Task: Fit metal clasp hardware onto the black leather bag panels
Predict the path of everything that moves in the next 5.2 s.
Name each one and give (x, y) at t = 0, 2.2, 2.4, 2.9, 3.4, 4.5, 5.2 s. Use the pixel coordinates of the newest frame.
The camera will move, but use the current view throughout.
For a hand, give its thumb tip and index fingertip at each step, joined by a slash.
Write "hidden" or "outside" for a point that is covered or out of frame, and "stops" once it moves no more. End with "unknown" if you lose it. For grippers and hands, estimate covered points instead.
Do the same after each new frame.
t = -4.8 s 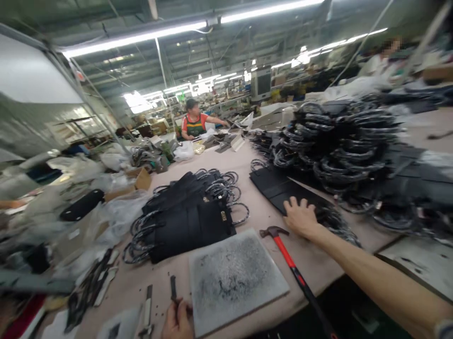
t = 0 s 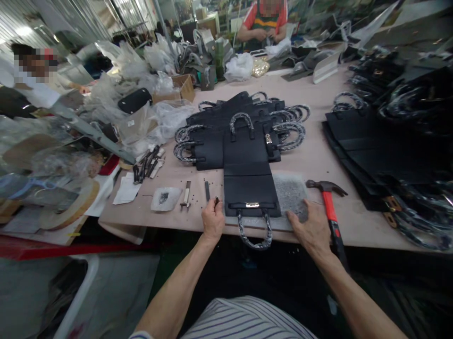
thin metal hole punch: (216, 202) (165, 261) (167, 260) (203, 206) (195, 195) (203, 189) (203, 189)
flat two-pronged metal punch: (186, 194) (186, 194) (186, 194) (186, 194) (186, 194) (188, 194) (185, 206)
left hand: (219, 203)/(222, 201) (165, 261)/(169, 266) (167, 261)/(171, 260) (206, 209)/(209, 205) (197, 198)/(199, 198) (189, 200)/(187, 195) (193, 209)/(192, 203)
right hand: (288, 209)/(302, 199) (296, 275)/(293, 284) (299, 269)/(295, 263) (246, 218)/(252, 200) (251, 218)/(254, 200) stops

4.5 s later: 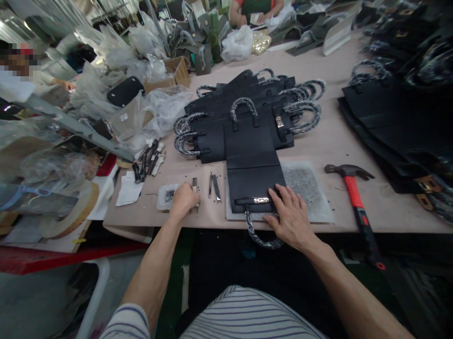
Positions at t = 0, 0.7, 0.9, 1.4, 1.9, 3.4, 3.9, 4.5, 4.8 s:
flat two-pronged metal punch: (195, 189) (194, 204) (193, 199) (219, 193) (221, 194) (219, 198) (219, 200) (230, 195) (223, 198)
left hand: (197, 196)/(194, 191) (203, 206)/(201, 200) (202, 201)/(199, 197) (231, 197)/(229, 193) (232, 198)/(231, 194) (230, 201)/(227, 197) (229, 202)/(228, 199) (237, 199)/(239, 195) (233, 200)/(233, 196)

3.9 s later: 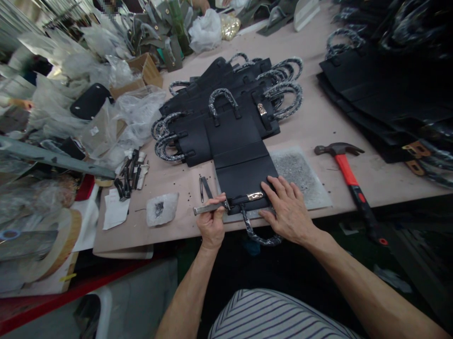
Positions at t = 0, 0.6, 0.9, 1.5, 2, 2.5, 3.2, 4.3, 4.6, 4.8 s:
flat two-pronged metal punch: (210, 207) (221, 199) (214, 203) (222, 202) (222, 201) (225, 199) (220, 203) (216, 206) (219, 202) (222, 202)
left hand: (222, 207)/(220, 203) (229, 202)/(231, 197) (225, 204)/(225, 199) (229, 204)/(231, 199) (229, 204)/(230, 200) (231, 202)/(232, 198) (229, 205)/(230, 200) (226, 207)/(226, 204) (228, 204)/(228, 201) (229, 204)/(230, 200)
right hand: (262, 208)/(262, 185) (262, 208)/(262, 185) (260, 209)/(258, 187) (324, 181)/(326, 173) (331, 184)/(335, 177) (329, 184)/(336, 174) (323, 170)/(329, 164) (232, 193)/(237, 188) stops

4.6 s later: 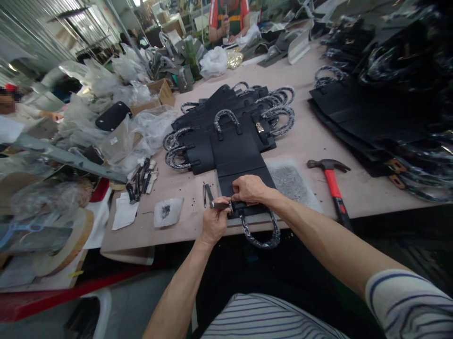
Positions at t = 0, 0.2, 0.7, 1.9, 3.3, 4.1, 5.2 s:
claw hammer with red and black handle: (333, 186) (333, 186) (333, 186) (265, 203) (281, 186) (328, 181) (328, 181)
flat two-pronged metal punch: (221, 205) (224, 206) (228, 200) (231, 200) (231, 198) (230, 204) (207, 197)
left hand: (228, 207)/(229, 205) (229, 207)/(230, 204) (232, 206)/(235, 203) (232, 207)/(235, 205) (232, 207)/(236, 203) (234, 208)/(236, 204) (225, 197)/(222, 195)
right hand: (233, 199)/(237, 194) (233, 198)/(237, 194) (267, 181)/(266, 180) (275, 210)/(284, 215) (288, 203)/(298, 211) (271, 198)/(265, 188) (284, 204)/(271, 190)

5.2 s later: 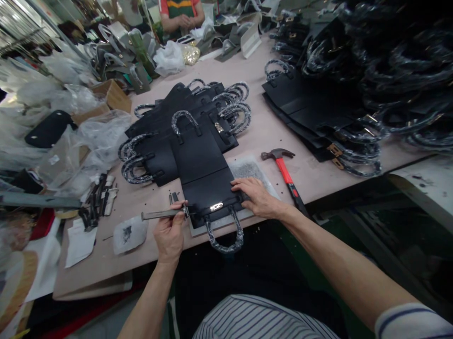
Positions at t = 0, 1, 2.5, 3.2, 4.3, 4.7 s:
flat two-pronged metal punch: (163, 214) (217, 209) (222, 211) (220, 206) (232, 195) (232, 194)
left hand: (184, 210)/(183, 207) (231, 204)/(230, 201) (230, 206)/(233, 202) (230, 203)/(233, 201) (234, 201)/(238, 198) (233, 201)/(237, 200)
right hand: (247, 203)/(233, 192) (249, 203)/(240, 197) (233, 190)/(232, 181) (239, 187)/(233, 180) (282, 181)/(286, 173) (280, 174)/(284, 179)

